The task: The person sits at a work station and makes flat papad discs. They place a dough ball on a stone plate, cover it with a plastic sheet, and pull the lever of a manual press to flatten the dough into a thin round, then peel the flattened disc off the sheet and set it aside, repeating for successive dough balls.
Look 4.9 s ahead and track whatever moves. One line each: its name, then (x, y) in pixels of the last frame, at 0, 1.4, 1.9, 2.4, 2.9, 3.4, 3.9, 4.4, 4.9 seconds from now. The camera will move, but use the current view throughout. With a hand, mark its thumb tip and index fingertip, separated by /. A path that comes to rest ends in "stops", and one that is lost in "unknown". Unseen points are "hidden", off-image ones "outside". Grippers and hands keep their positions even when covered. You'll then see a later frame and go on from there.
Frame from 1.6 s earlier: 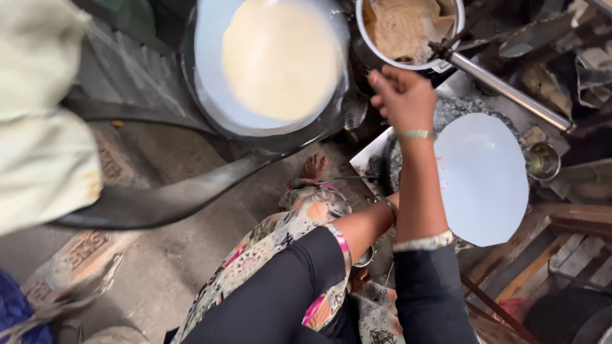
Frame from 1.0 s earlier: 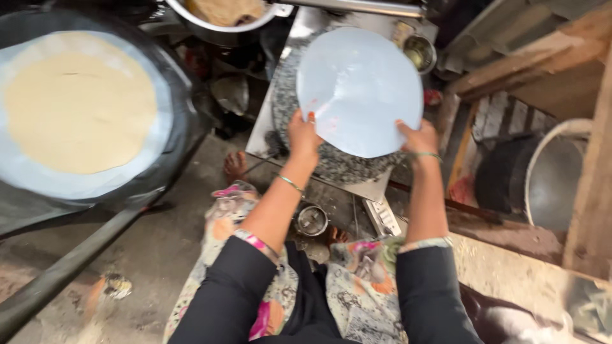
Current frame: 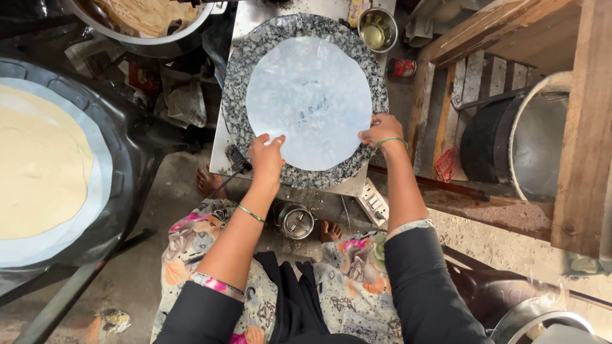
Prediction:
round translucent plastic sheet: (309, 102) (310, 98) (310, 97) (310, 99) (315, 120) stops
round translucent plastic sheet: (564, 336) (564, 336) (564, 336) (564, 336) (564, 336) (564, 336) (564, 336) (564, 336) outside
left hand: (282, 138)/(268, 135) (323, 167)/(288, 144) (321, 174)/(293, 145) (320, 171)/(294, 150) (290, 147)/(280, 133) (278, 141)/(281, 139) (259, 165)/(266, 163) (240, 178)/(249, 174) (206, 199)/(213, 191)
right hand: (361, 133)/(367, 127) (312, 129)/(305, 112) (276, 123)/(269, 94) (313, 152)/(312, 117) (302, 166)/(306, 137) (509, 324)/(510, 323) outside outside outside

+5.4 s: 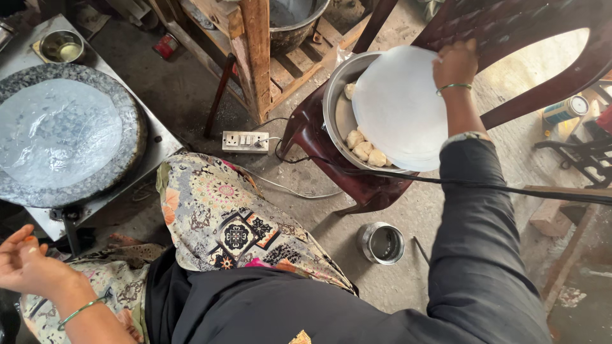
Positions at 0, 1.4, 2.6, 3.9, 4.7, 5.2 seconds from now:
round translucent plastic sheet: (409, 108) (91, 91) (2, 146) outside outside (6, 117)
piece of papad dough: hidden hidden (346, 191) (55, 113) hidden hidden
left hand: (34, 248)/(20, 242) (79, 135)/(68, 125) (35, 182)/(33, 178) (0, 179)/outside (18, 172)/(16, 173) (34, 168)/(31, 164)
right hand: (433, 63)/(440, 56) (353, 137)/(355, 134) (341, 182)/(337, 185) (36, 136)/(20, 115) (19, 100)/(2, 65) (22, 175)/outside

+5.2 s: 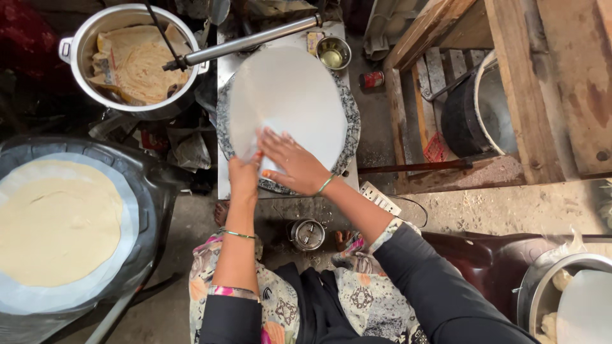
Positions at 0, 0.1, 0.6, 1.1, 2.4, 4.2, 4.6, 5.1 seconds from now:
round translucent plastic sheet: (288, 113) (286, 116) (252, 111) (290, 109) (293, 120) (292, 129) stops
steel press roller with handle frame: (251, 41) (251, 41) (251, 41) (251, 41) (251, 41) (254, 49) (282, 110) (278, 119)
left hand: (263, 153)/(262, 146) (259, 152)/(256, 144) (227, 147)/(227, 141) (229, 138)/(244, 129) (305, 143)/(300, 109) (180, 9)/(168, 9) (328, 256)/(306, 250) (325, 265)/(302, 255)
right hand: (268, 168)/(264, 134) (280, 158)/(274, 135) (299, 164)/(283, 137) (347, 108)/(348, 104) (292, 145)/(302, 115) (393, 116)/(394, 117) (437, 149)/(436, 147) (424, 159)/(424, 159)

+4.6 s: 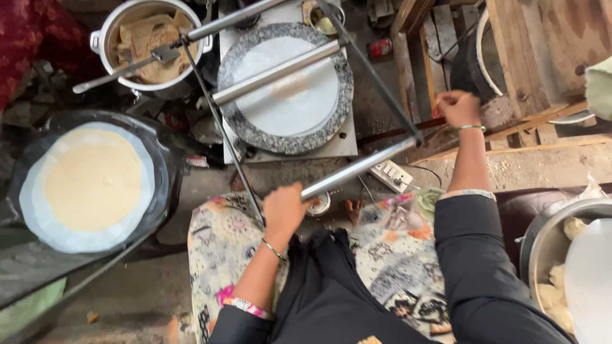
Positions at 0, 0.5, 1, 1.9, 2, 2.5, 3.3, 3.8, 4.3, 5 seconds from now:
steel press roller with handle frame: (277, 73) (279, 83) (264, 92) (270, 86) (274, 84) (278, 82) (279, 83) (277, 82) (278, 83) (271, 89)
dark red metal lever: (406, 129) (410, 131) (442, 163) (422, 178) (424, 177) (426, 174) (427, 175) (420, 174) (426, 175) (428, 175)
left hand: (319, 201)/(299, 196) (324, 217)/(303, 210) (320, 211)/(305, 205) (326, 200)/(308, 200) stops
right hand: (436, 99)/(436, 98) (427, 114)/(429, 115) (449, 160)/(455, 150) (435, 180)/(439, 171) (437, 177)/(443, 172) (437, 175)/(444, 180) (438, 178)/(448, 185) (432, 179)/(442, 185) (434, 180)/(444, 183) (440, 176)/(448, 168)

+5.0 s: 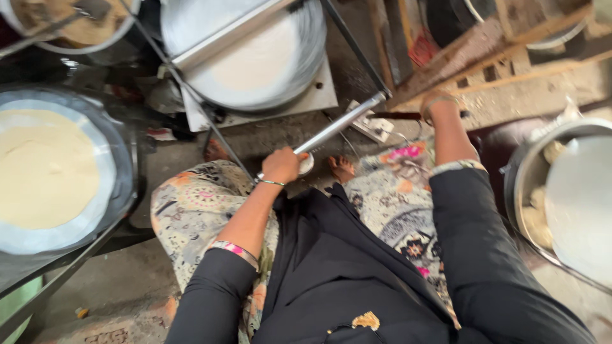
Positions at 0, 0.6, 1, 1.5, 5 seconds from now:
steel press roller with handle frame: (232, 33) (231, 37) (231, 29) (229, 14) hidden
dark red metal lever: (411, 116) (412, 115) (415, 98) (399, 68) (401, 73)
right hand: (423, 116)/(430, 107) (426, 113)/(428, 107) (424, 94)/(426, 89) (421, 60)/(422, 59) (412, 68)/(413, 72)

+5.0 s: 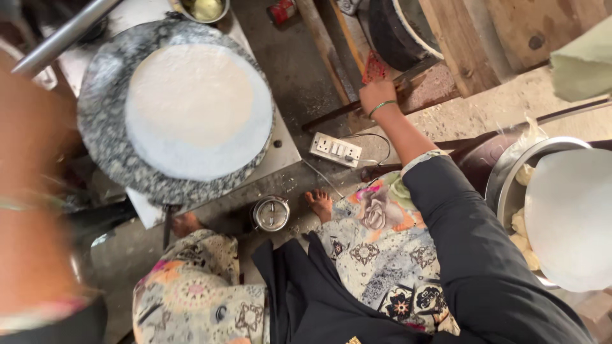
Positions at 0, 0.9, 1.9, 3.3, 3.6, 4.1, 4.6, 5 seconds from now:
round translucent plastic sheet: (196, 110) (200, 107) (205, 101) (198, 102) (203, 101) (205, 101) (200, 109) (161, 150)
dark red metal lever: (359, 105) (351, 118) (345, 120) stops
right hand: (369, 94)/(370, 97) (359, 88)/(361, 85) (251, 77)/(264, 64) (195, 152)/(193, 154) (239, 79)/(251, 47) (220, 61)/(241, 37) (209, 75)/(210, 73) (184, 199)/(184, 191)

